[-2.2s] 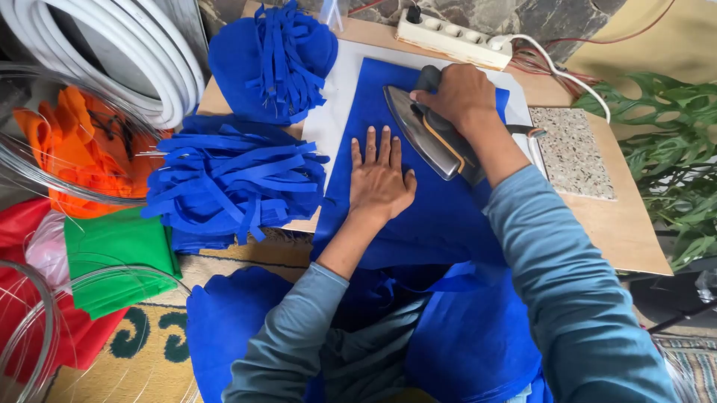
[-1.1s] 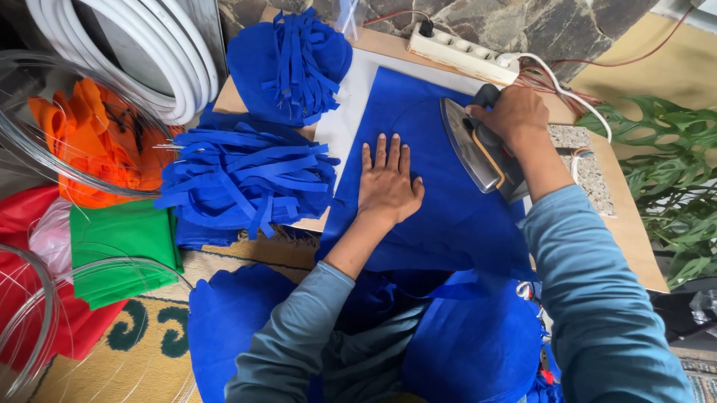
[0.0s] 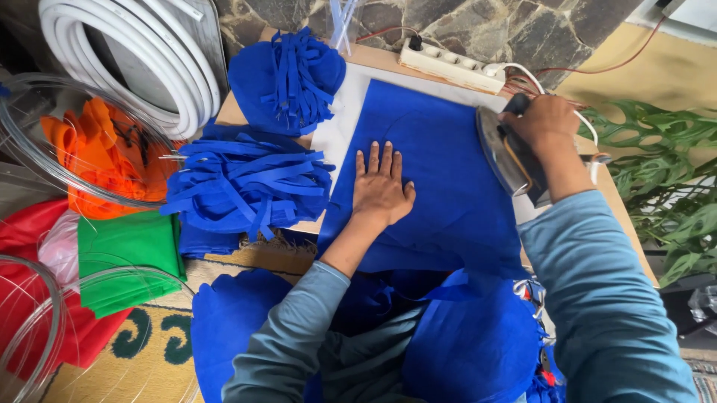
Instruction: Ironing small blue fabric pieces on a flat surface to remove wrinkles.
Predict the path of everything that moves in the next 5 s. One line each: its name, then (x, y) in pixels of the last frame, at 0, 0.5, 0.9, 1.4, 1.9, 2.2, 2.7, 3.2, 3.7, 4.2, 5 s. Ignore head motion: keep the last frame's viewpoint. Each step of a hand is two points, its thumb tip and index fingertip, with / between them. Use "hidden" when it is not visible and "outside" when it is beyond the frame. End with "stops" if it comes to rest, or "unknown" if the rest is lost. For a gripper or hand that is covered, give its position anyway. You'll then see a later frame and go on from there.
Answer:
grey electric iron: (515, 151) (505, 187) (510, 172) (446, 176) (430, 157) (449, 169) (439, 210) (466, 234) (454, 236) (531, 259) (457, 219)
left hand: (409, 183)/(396, 155) (431, 199)/(419, 167) (432, 201)/(421, 170) (388, 219)/(379, 187) (389, 220)/(374, 185) (392, 223)/(379, 189) (374, 209)/(371, 182) (372, 198)/(369, 177) (398, 178)/(392, 181) (391, 193)/(388, 167) (386, 143)/(388, 133)
right hand: (502, 117)/(539, 119) (495, 153)/(521, 159) (500, 138)/(531, 141) (429, 141)/(457, 139) (414, 124)/(442, 123) (430, 136)/(461, 131) (421, 182)/(448, 169) (452, 219)/(473, 202) (442, 233)/(455, 201) (526, 239)/(533, 221) (439, 202)/(461, 193)

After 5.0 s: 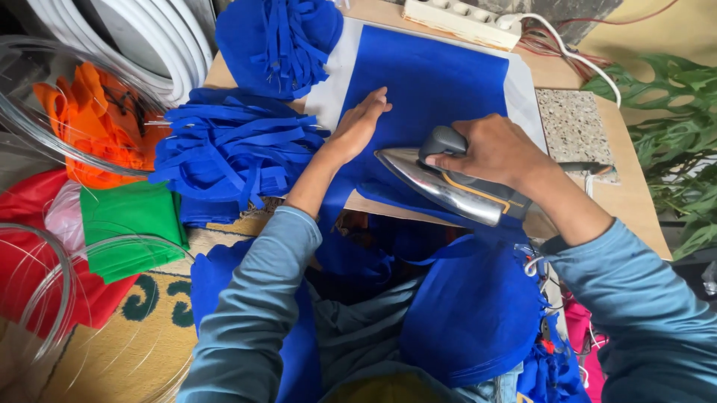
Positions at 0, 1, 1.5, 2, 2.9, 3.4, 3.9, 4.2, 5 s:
grey electric iron: (454, 181) (484, 212) (637, 208) (620, 148) (625, 144) stops
blue petal-shaped fabric piece: (409, 125) (409, 125) (409, 125) (409, 125) (432, 128) (489, 90) (303, 172) (202, 293) (231, 310)
left hand: (380, 101)/(385, 91) (385, 117)/(386, 99) (422, 146)/(413, 119) (408, 116)/(399, 90) (411, 99)/(411, 63) (453, 108)/(512, 34) (239, 231)/(197, 153) (122, 327)/(38, 315) (191, 342)/(160, 319)
right hand: (434, 162)/(458, 154) (463, 194)/(488, 185) (628, 176)/(661, 173) (615, 111)/(645, 123) (592, 120)/(625, 104) (533, 184)/(556, 144) (368, 272)/(353, 219) (268, 307)/(284, 307) (275, 346)/(275, 324)

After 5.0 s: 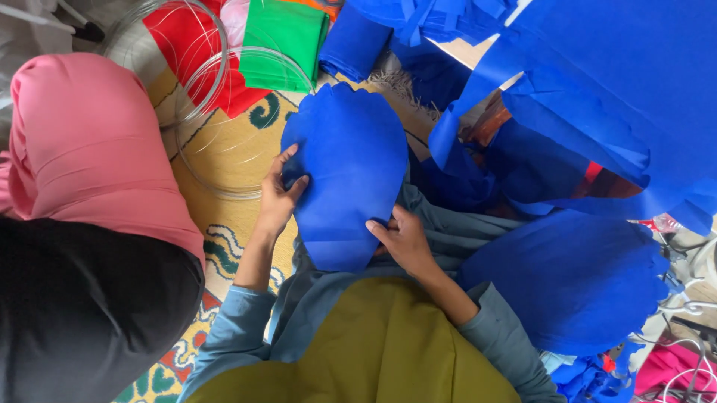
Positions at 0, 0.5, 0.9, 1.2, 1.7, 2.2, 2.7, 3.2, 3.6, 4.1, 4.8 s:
blue petal-shaped fabric piece: (345, 174) (357, 195) stops
blue petal-shaped fabric piece: (566, 280) (566, 280) (566, 280) (566, 280) (566, 280) (566, 280) (619, 337) (687, 349) (708, 396) (698, 302) outside
left hand: (307, 178)/(295, 145) (295, 158)/(275, 128) (457, 24)/outside (588, 155)/(629, 129) (565, 336)/(587, 322) (546, 339)/(563, 323) (545, 338)/(561, 321) (610, 323)/(629, 274) (705, 388)/(699, 377) outside outside
right hand: (368, 222)/(374, 207) (396, 236)/(403, 217) (441, 226)/(442, 215) (453, 253)/(456, 236) (646, 342)/(669, 333) (658, 316)/(683, 309) (677, 313)/(688, 313) outside outside (651, 354)/(674, 338) outside

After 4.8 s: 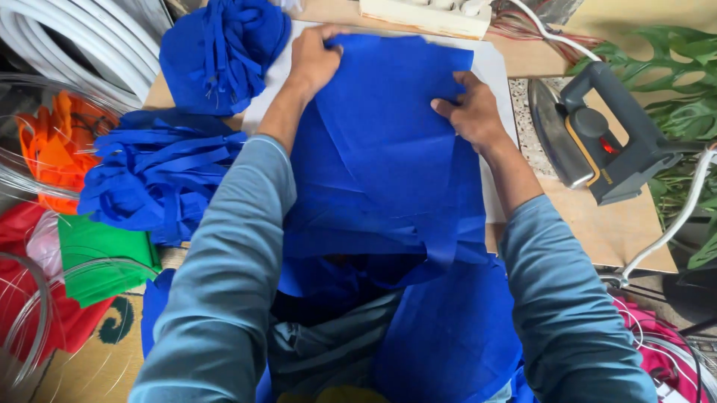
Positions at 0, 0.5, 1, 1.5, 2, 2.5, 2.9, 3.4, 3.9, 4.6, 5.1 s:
grey electric iron: (594, 132) (594, 132) (593, 127) (564, 120) (419, 149) (412, 147) (436, 177) (435, 128) (473, 146) (380, 159) (347, 153)
blue petal-shaped fabric piece: (392, 123) (397, 125) (405, 134) (400, 139) (371, 134) stops
left hand: (333, 53)/(348, 32) (338, 60)/(336, 45) (328, 84)/(348, 68) (324, 87)/(343, 70) (326, 84)/(340, 67) (366, 158)/(342, 117) (366, 158)/(341, 116) (369, 163)/(344, 114) (373, 150)/(346, 117) (303, 110)/(321, 89) (294, 115)/(315, 86)
right hand: (438, 106)/(455, 77) (484, 100)/(504, 56) (594, 87)/(621, 90) (552, 74)/(588, 46) (400, 111)/(424, 93) (396, 111)/(424, 86) (418, 147)/(450, 124) (423, 95)/(463, 80) (462, 110)/(496, 96) (373, 137)/(399, 117) (344, 135)/(372, 120)

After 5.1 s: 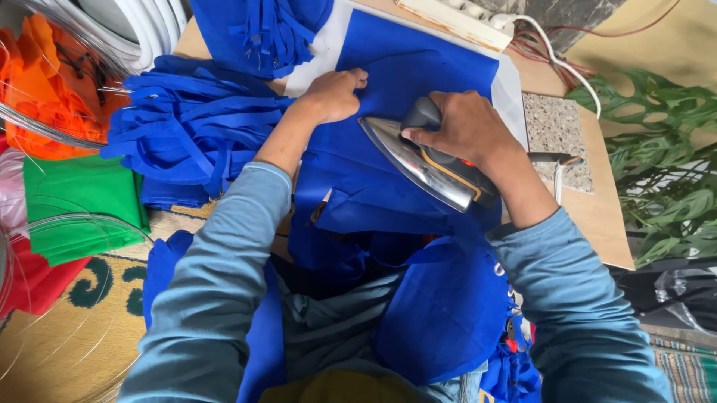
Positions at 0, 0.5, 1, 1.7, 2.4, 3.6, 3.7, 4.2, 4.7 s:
grey electric iron: (426, 157) (479, 218) (560, 206) (485, 107) (522, 130) (691, 187) stops
blue petal-shaped fabric piece: (409, 125) (409, 125) (409, 125) (409, 125) (409, 125) (498, 142) (515, 134) (500, 59) (513, 32)
left hand: (341, 105)/(363, 78) (358, 103)/(369, 81) (420, 159)/(404, 124) (424, 166)/(406, 127) (426, 166)/(408, 128) (520, 152)/(525, 152) (532, 111)/(537, 109) outside outside
right hand: (409, 137)/(437, 127) (445, 194)/(475, 181) (511, 165)/(546, 161) (463, 82)/(488, 76) (498, 91)/(531, 89) (585, 121)/(642, 80) (559, 143)/(604, 70) (552, 118)/(553, 113) (621, 89)/(635, 82)

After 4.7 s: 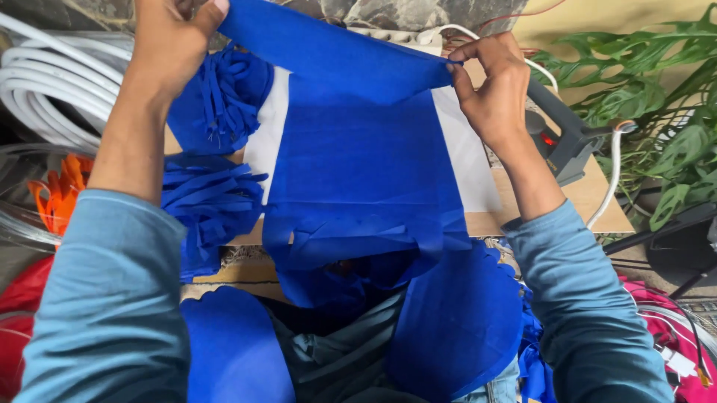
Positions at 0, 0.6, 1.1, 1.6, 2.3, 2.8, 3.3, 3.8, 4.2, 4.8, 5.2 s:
grey electric iron: (555, 137) (555, 137) (555, 137) (555, 137) (500, 132) (520, 131) (351, 169) (336, 188) (367, 154) (383, 152) (393, 160)
blue petal-shaped fabric piece: (342, 58) (327, 109) (321, 162) stops
left hand: (223, 4)/outside (222, 93)/(229, 68) (361, 127)/(365, 129) (373, 164)/(376, 142) (400, 189)/(399, 151) (351, 149)/(352, 122) (276, 145)/(266, 120) (303, 151)/(286, 137) (322, 159)/(298, 139) stops
right hand: (454, 69)/(456, 61) (419, 97)/(413, 77) (345, 189)/(344, 161) (388, 178)/(396, 154) (511, 95)/(520, 70) (521, 96)/(542, 79) (361, 113)/(380, 98) (346, 137)/(369, 125) (375, 106)/(399, 96) (391, 105)/(417, 93) (401, 113)/(427, 102)

